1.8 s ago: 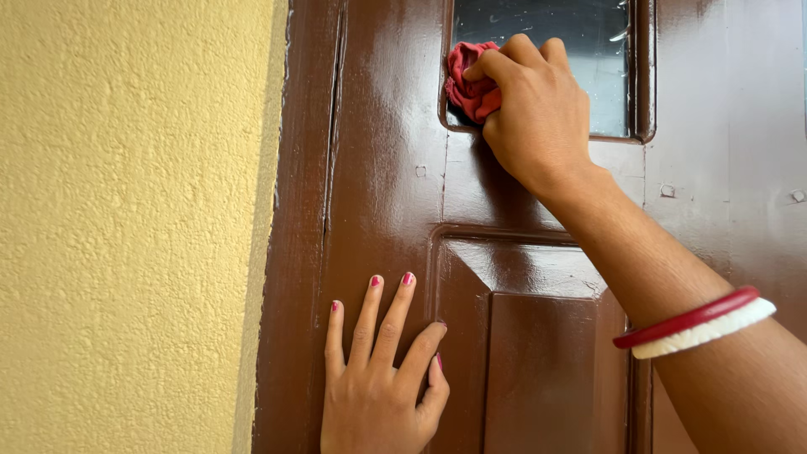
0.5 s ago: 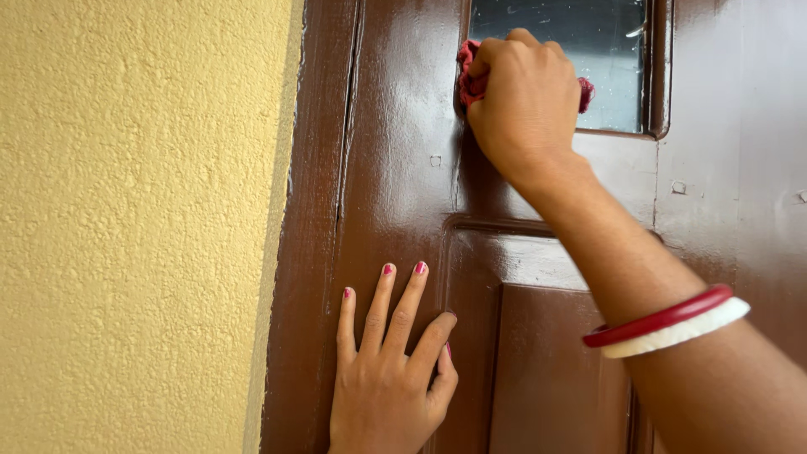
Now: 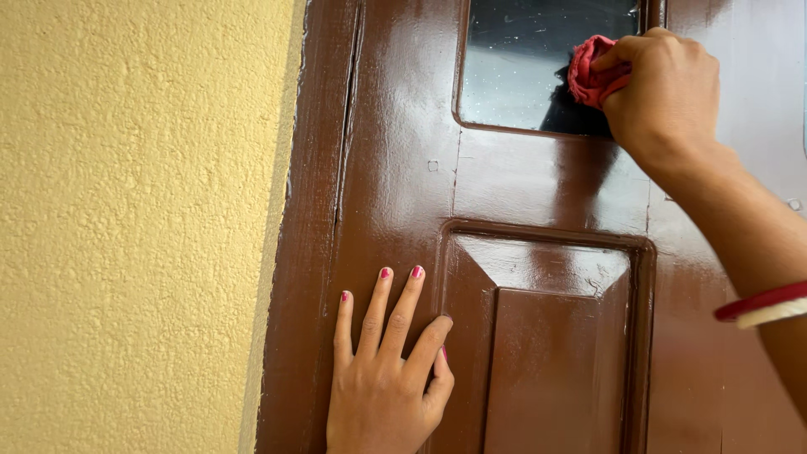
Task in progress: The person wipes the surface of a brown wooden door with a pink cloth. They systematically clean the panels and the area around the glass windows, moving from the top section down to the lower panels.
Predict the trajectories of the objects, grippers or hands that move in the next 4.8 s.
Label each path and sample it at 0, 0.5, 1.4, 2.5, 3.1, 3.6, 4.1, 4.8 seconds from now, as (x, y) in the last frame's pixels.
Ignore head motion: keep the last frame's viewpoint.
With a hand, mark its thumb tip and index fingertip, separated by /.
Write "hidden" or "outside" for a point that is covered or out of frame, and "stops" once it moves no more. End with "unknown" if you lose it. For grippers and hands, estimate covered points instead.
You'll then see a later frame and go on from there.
pink cloth: (595, 72) (475, 88) (602, 21) (500, 30) (502, 21) (477, 70) (528, 122) (413, 154)
left hand: (438, 350)/(441, 322) (435, 351)/(440, 321) (439, 319)/(427, 258) (443, 283)/(424, 208) (442, 284)/(424, 211) (442, 281)/(423, 207) (445, 280)/(427, 208) (443, 285)/(417, 217)
right hand: (619, 86)/(603, 68) (504, 105)/(482, 83) (617, 38)/(616, 20) (527, 47)/(506, 23) (517, 16)/(498, 13) (491, 90)/(484, 73) (574, 155)/(546, 105) (442, 187)/(424, 144)

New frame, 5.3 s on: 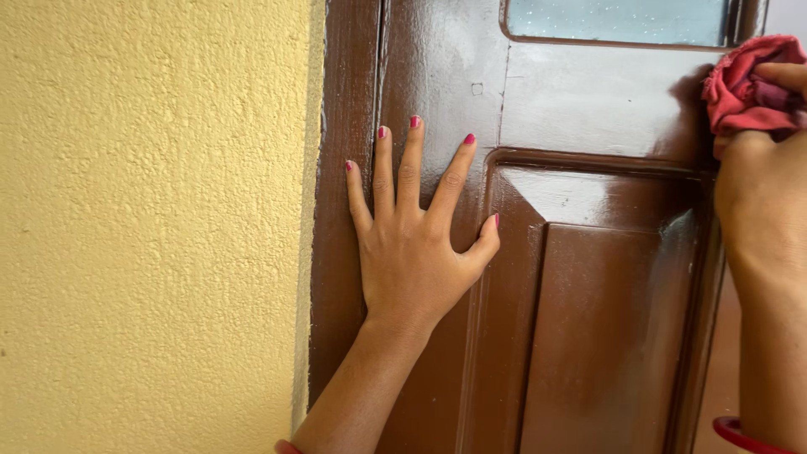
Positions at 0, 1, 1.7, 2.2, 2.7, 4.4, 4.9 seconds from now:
pink cloth: (752, 91) (713, 113) (709, 107) (504, 138) (761, 147) hidden (566, 121)
left hand: (487, 220)/(471, 140) (485, 222)/(460, 150) (489, 221)/(464, 136) (490, 224)/(459, 129) (486, 221)/(450, 132) (488, 220)/(443, 135) (486, 223)/(443, 135)
right hand: (727, 120)/(744, 86) (693, 129)/(709, 96) (668, 136)/(678, 101) (538, 176)/(512, 117) (712, 162)/(740, 123) unknown

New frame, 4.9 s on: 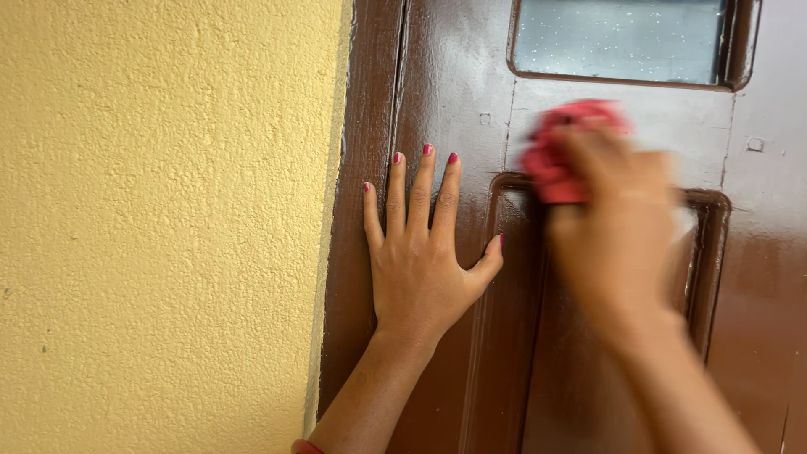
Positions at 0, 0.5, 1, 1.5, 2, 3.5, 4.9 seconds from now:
pink cloth: (567, 149) (707, 147) (617, 229) (506, 355) (529, 226) (521, 273) (584, 338)
left hand: (492, 241)/(452, 159) (493, 238)/(455, 160) (484, 223)/(453, 159) (484, 226)/(455, 161) (485, 224)/(457, 161) (484, 240)/(458, 176) (478, 260)/(458, 197)
right hand: (558, 183)/(562, 142) (688, 181)/(704, 132) (615, 267)/(612, 205) (502, 401)/(491, 334) (541, 259)/(523, 215) (524, 313)/(514, 259) (590, 384)/(592, 330)

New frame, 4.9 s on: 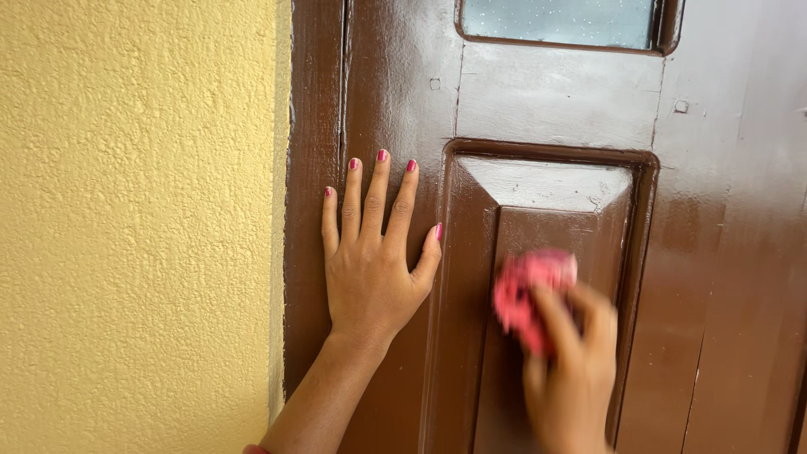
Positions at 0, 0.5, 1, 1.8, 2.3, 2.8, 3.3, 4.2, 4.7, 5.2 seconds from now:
pink cloth: (532, 295) (562, 195) (583, 322) (608, 237) (590, 351) (473, 312) (478, 227) (467, 295) (455, 263) (445, 360)
left hand: (432, 227)/(410, 165) (433, 232)/(412, 171) (433, 231)/(412, 169) (432, 232)/(411, 171) (444, 241)/(412, 171) (432, 239)/(412, 171) (432, 243)/(412, 170) (447, 316)/(474, 265) (446, 266)/(442, 222) (437, 400)/(449, 350)
right hand: (538, 336)/(538, 287) (570, 242)/(562, 191) (591, 352)/(594, 310) (602, 273)/(618, 233) (581, 372)/(601, 332) (461, 343)/(458, 297) (482, 266)/(483, 214) (482, 308)/(488, 260) (466, 268)/(460, 214) (459, 388)/(458, 334)

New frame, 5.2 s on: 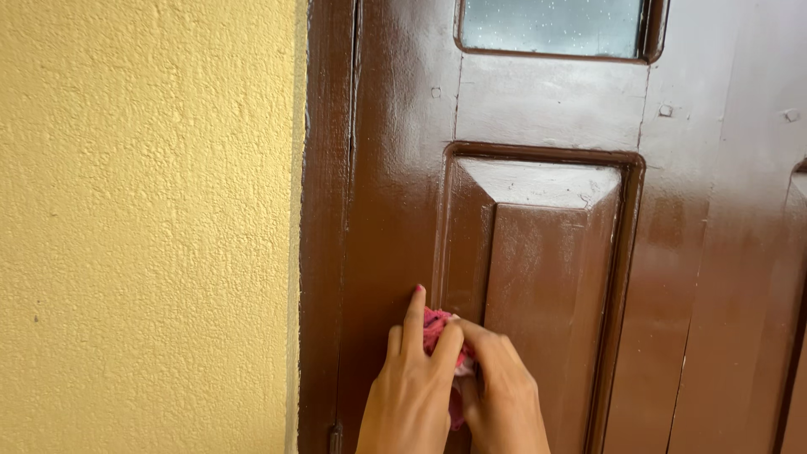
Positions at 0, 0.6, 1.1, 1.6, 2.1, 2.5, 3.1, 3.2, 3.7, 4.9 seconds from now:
pink cloth: (445, 343) (395, 251) (393, 241) (391, 266) (385, 343) (361, 138) (372, 219) (372, 250) (357, 211) (370, 294)
left hand: (437, 380)/(449, 334) (385, 285)/(376, 252) (387, 256)/(367, 247) (384, 277)/(369, 265) (387, 340)/(368, 331) (366, 204)/(355, 156) (378, 294)/(382, 227) (383, 325)/(383, 264) (361, 285)/(362, 217) (452, 359)/(379, 301)
right hand: (458, 369)/(457, 319) (522, 299)/(548, 254) (525, 305)/(548, 261) (525, 308)/(548, 266) (523, 312)/(546, 272) (523, 311)/(547, 270) (526, 310)/(547, 272) (528, 312)/(546, 275) (527, 319)/(546, 282) (528, 326)/(545, 290)

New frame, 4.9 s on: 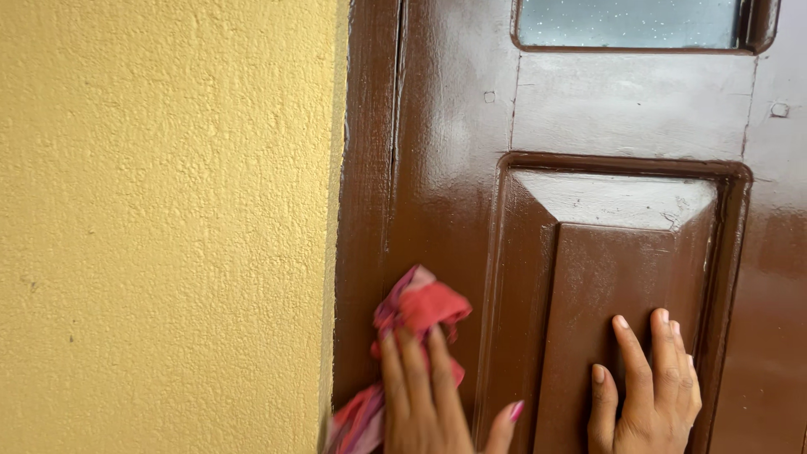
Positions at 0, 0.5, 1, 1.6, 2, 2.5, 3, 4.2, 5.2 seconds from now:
pink cloth: (416, 322) (515, 198) (521, 296) (598, 404) (612, 265) (561, 404) (576, 251) (641, 322) (665, 360)
left hand: (510, 401)/(427, 330) (533, 240)/(549, 201) (527, 338)/(528, 294) (584, 408)/(596, 365) (514, 286)/(505, 220) (494, 289)/(488, 226) stops
right hand: (600, 366)/(623, 324) (598, 365)/(623, 323) (599, 362)/(622, 320) (570, 419)/(602, 393) (605, 259)/(658, 214) (521, 394)/(535, 354) (554, 248)/(588, 208) (620, 314)/(677, 287) (655, 370)/(670, 346)

